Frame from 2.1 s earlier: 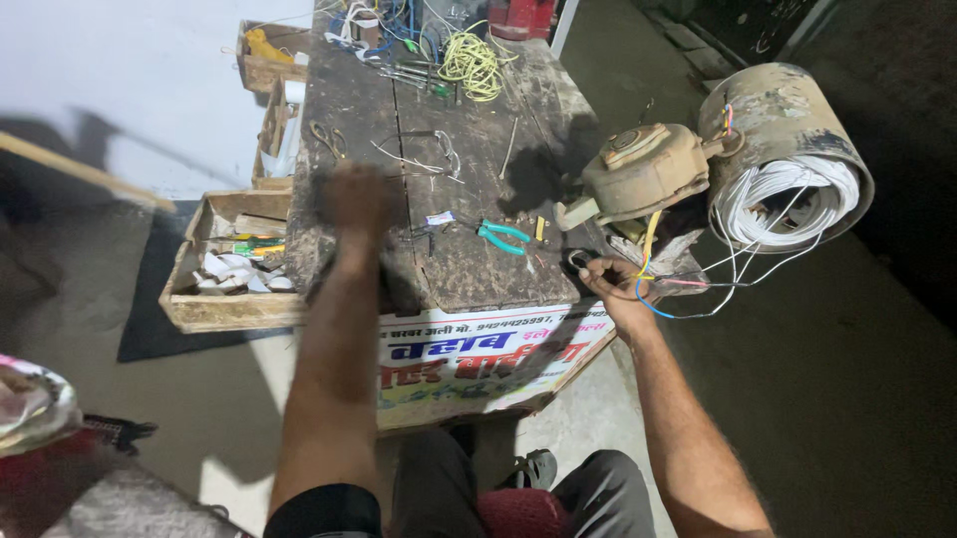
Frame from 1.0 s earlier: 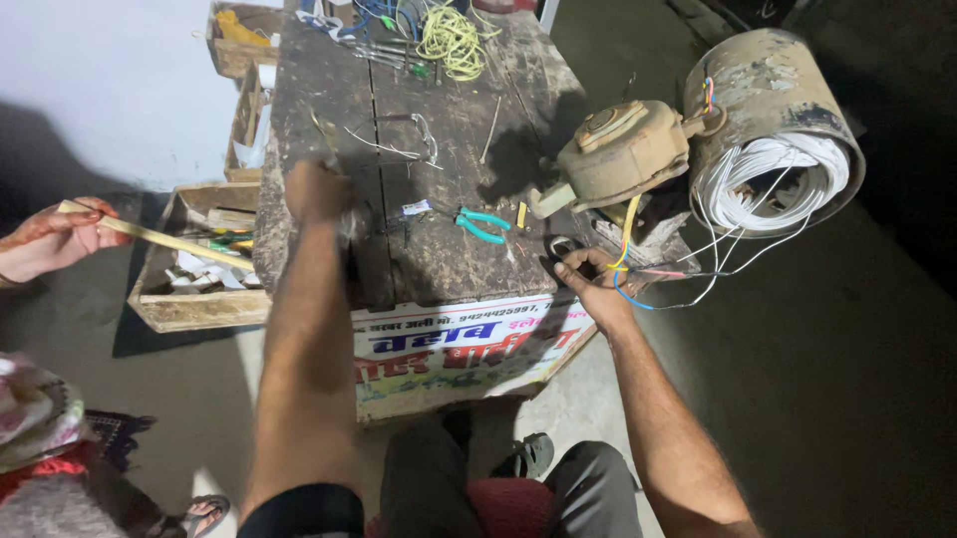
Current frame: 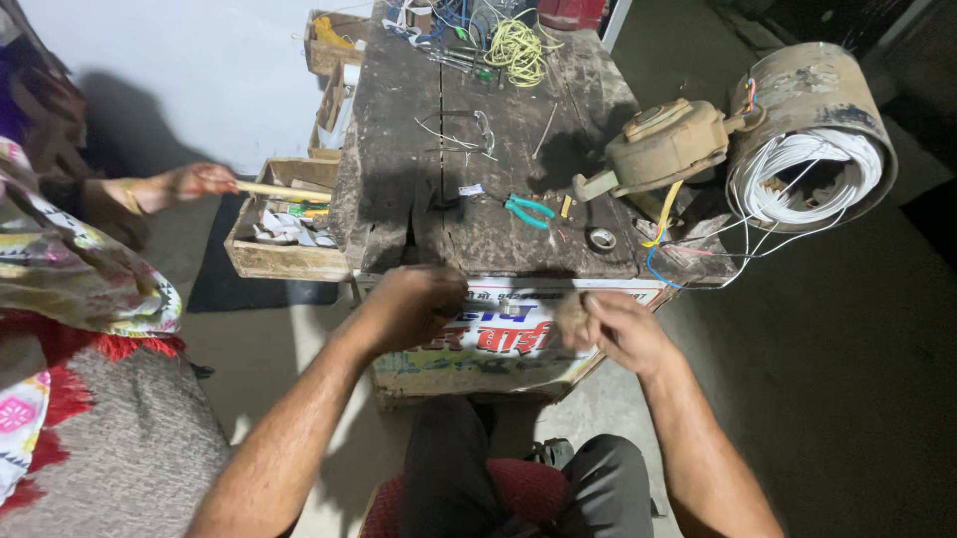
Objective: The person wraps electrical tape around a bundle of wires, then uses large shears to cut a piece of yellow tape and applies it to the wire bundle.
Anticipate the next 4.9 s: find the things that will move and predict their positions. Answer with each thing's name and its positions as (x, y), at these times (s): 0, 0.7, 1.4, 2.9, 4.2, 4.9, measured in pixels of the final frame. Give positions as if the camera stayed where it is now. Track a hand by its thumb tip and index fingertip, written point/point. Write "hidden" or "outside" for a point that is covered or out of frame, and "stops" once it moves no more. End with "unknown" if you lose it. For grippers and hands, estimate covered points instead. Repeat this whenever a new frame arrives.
large brass-handled shears: (523, 299) (574, 306) (577, 307) (736, 361) (831, 354) (831, 350)
yellow tape roll: hidden hidden (519, 270) (652, 324) (688, 361) (698, 367)
clear plastic blade cover: (465, 247) (554, 283) (573, 294) (426, 169) stops
left hand: (450, 316)/(452, 308) (490, 243)/(489, 241) (551, 255)/(539, 257) (642, 341)/(651, 326) (683, 385)/(688, 338) (687, 388)/(702, 364)
right hand: (594, 297)/(561, 308) (587, 382)/(614, 374) (583, 374)/(600, 378) (658, 393)/(670, 384) (700, 373)/(721, 374) (694, 365)/(709, 367)

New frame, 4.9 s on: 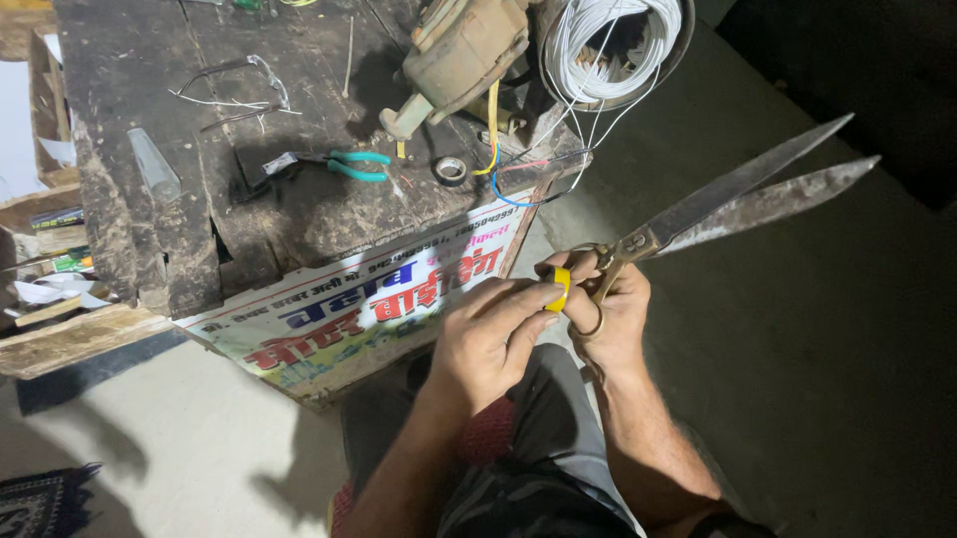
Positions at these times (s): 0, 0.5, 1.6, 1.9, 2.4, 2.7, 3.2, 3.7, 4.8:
large brass-handled shears: (670, 229) (682, 262) (665, 205) (695, 233) (685, 235) (682, 239) (690, 250) (709, 249) (690, 237)
left hand: (550, 318)/(553, 290) (539, 293)/(535, 276) (552, 318)/(548, 267) (564, 323)/(564, 283) (558, 325)/(559, 306) (559, 322)/(558, 304) (560, 324)/(554, 310) (566, 321)/(564, 285) (567, 302)/(565, 286)
right hand: (557, 285)/(573, 280) (556, 290)/(575, 288) (565, 285)/(582, 279) (569, 290)/(591, 281) stops

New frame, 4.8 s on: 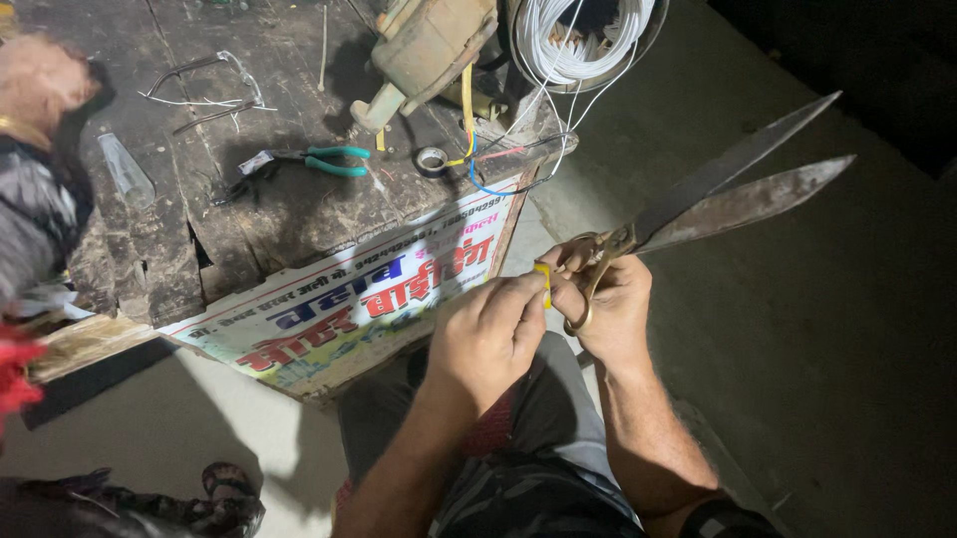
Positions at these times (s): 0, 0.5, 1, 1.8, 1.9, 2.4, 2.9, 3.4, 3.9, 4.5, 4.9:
large brass-handled shears: (661, 221) (650, 210) (634, 206) (533, 214) (531, 211) (450, 264) (379, 242) (397, 270) (378, 258) (375, 255) (378, 250)
yellow tape roll: (544, 285) (545, 290) (540, 290) (491, 274) (490, 270) (443, 240) (396, 217) (335, 176) (328, 190) stops
left hand: (539, 296)/(535, 280) (533, 302)/(538, 275) (522, 283)/(526, 268) (422, 273)/(433, 269) (420, 281)/(436, 278) (428, 271)/(435, 245) (350, 245)/(382, 227) (304, 176)/(319, 181) (311, 184)/(324, 188) (316, 192)/(330, 193) (315, 190)/(328, 196)
right hand: (546, 279)/(566, 274) (550, 282)/(573, 265) (544, 282)/(564, 262) (497, 269)/(510, 248) (494, 266)/(508, 246) (464, 243)/(461, 231) (406, 225)/(412, 208) (435, 314)/(440, 324) (406, 272)/(412, 302) (404, 273)/(414, 301) (402, 285)/(411, 302)

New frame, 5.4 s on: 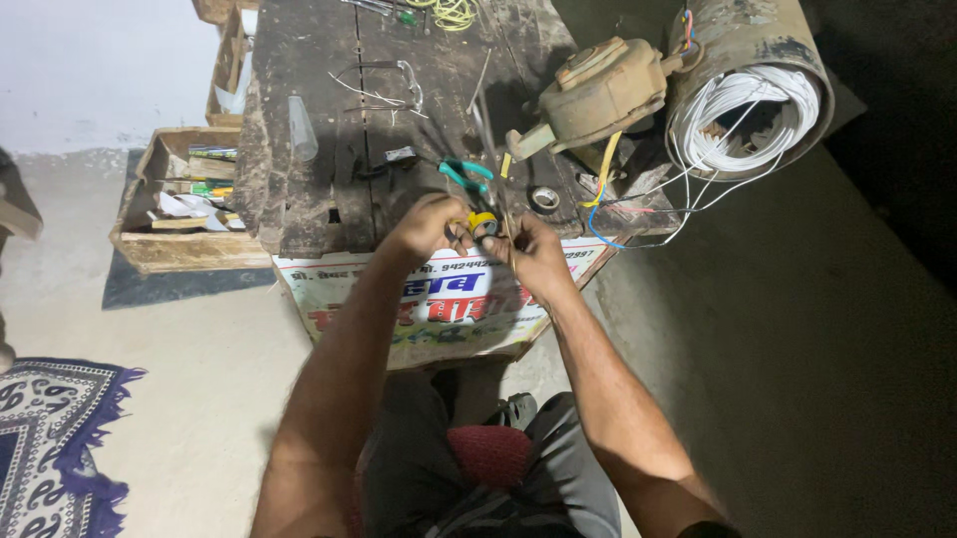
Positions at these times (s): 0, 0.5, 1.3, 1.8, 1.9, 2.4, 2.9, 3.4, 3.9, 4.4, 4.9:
large brass-handled shears: (498, 187) (498, 185) (499, 181) (505, 180) (504, 187) (529, 179) (515, 181) (522, 273) (509, 266) (502, 267) (500, 249)
yellow tape roll: (481, 224) (495, 238) (500, 239) (509, 250) (512, 251) (534, 230) (520, 221) (476, 217) (483, 206) (482, 206) (498, 197)
yellow tape strip: (453, 232) (463, 202) hidden hidden hidden (442, 205) stops
left hand: (459, 208)/(470, 216) (457, 206)/(460, 210) (490, 232)/(491, 216) (502, 253)/(497, 240) (504, 250)/(497, 237) (466, 243)/(480, 239) (503, 240)/(508, 248) (472, 193)/(475, 201) (480, 188)/(490, 197) (472, 189)/(482, 197) (468, 182)/(476, 185)
right hand: (488, 243)/(500, 239) (506, 237)/(512, 237) (508, 236)/(515, 233) (513, 245)/(513, 234) (516, 248)/(514, 236) (550, 229)/(549, 219) (535, 220)/(536, 199) (534, 307)/(527, 322) (538, 304)/(516, 330) (525, 297)/(514, 322) (514, 278)/(511, 305)

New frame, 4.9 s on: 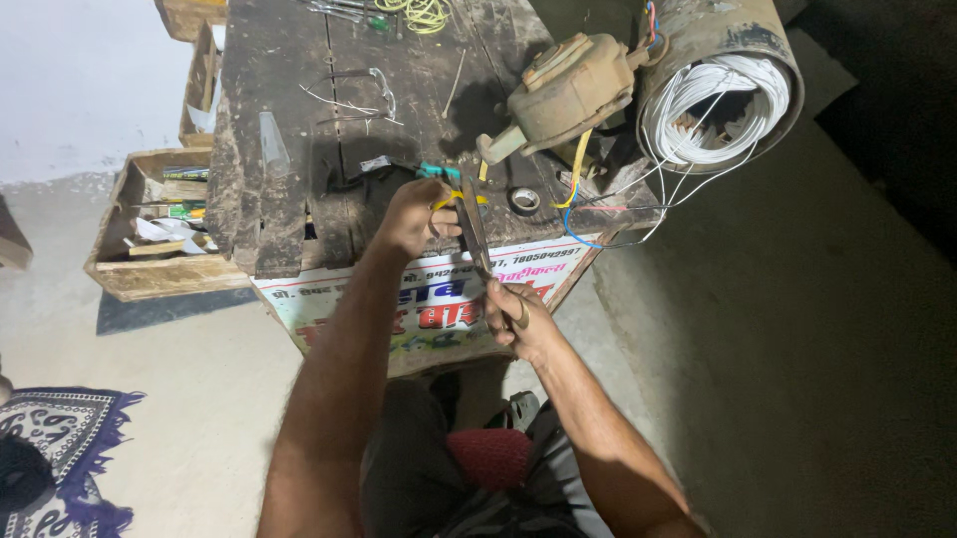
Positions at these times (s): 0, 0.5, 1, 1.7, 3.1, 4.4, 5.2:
large brass-handled shears: (480, 254) (492, 251) (477, 183) (506, 202) (497, 191) (480, 198) (513, 237)
yellow tape roll: (476, 202) (473, 204) (478, 218) (505, 252) (513, 229) (496, 226) (477, 195)
yellow tape strip: hidden (437, 194) (434, 208) (419, 205) stops
left hand: (443, 188)/(453, 191) (434, 184)/(450, 187) (438, 196)/(449, 201) (406, 181)/(412, 180) (450, 227)/(454, 227) (483, 218)/(494, 222) (466, 204)/(469, 209)
right hand: (496, 283)/(496, 310) (483, 291)/(498, 291) (487, 225)/(499, 218) (507, 258)/(517, 248) (518, 236)/(526, 223) (510, 220)/(510, 208) (519, 298)/(527, 291)

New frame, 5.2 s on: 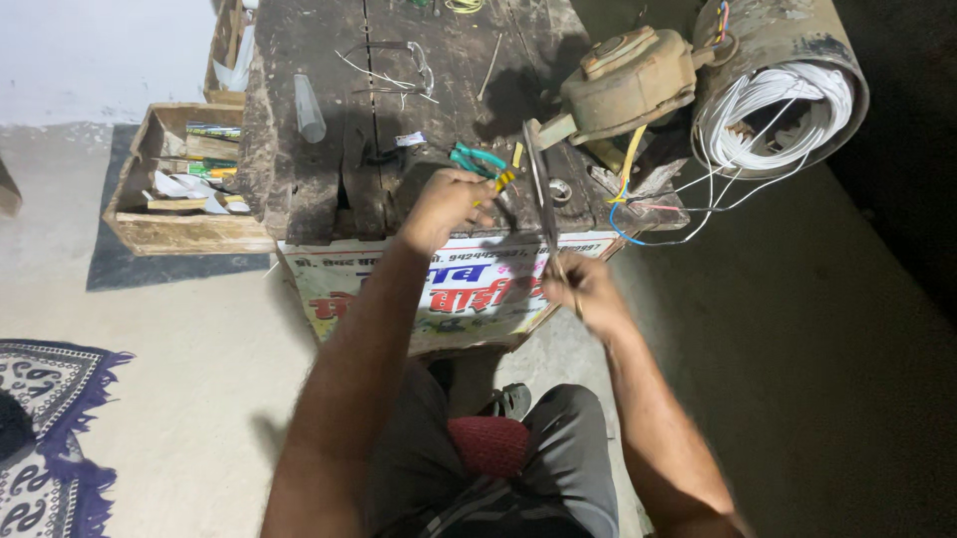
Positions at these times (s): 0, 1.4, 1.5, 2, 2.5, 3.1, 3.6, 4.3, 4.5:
large brass-handled shears: (547, 224) (509, 242) (509, 240) (531, 244) (531, 204) (508, 143) stops
yellow tape roll: (504, 179) (511, 182) (511, 180) (468, 131) (453, 127) (437, 122) stops
yellow tape strip: hidden hidden hidden hidden hidden (532, 215) (638, 266) (662, 320) (684, 306)
left hand: (491, 188)/(493, 194) (492, 178)/(496, 185) (490, 177)/(494, 184) (470, 140)/(463, 144) (448, 126)/(439, 128) (523, 230)/(531, 220) (636, 275)/(638, 270) (657, 327)/(652, 316) (575, 289)/(570, 274)
right hand: (542, 287)/(547, 281) (531, 283)/(524, 303) (530, 283)/(524, 303) (523, 297)/(535, 311) (523, 236)/(538, 241) (531, 219)/(529, 201) (641, 291)/(645, 266) (659, 330)/(657, 330) (686, 314)/(688, 319)

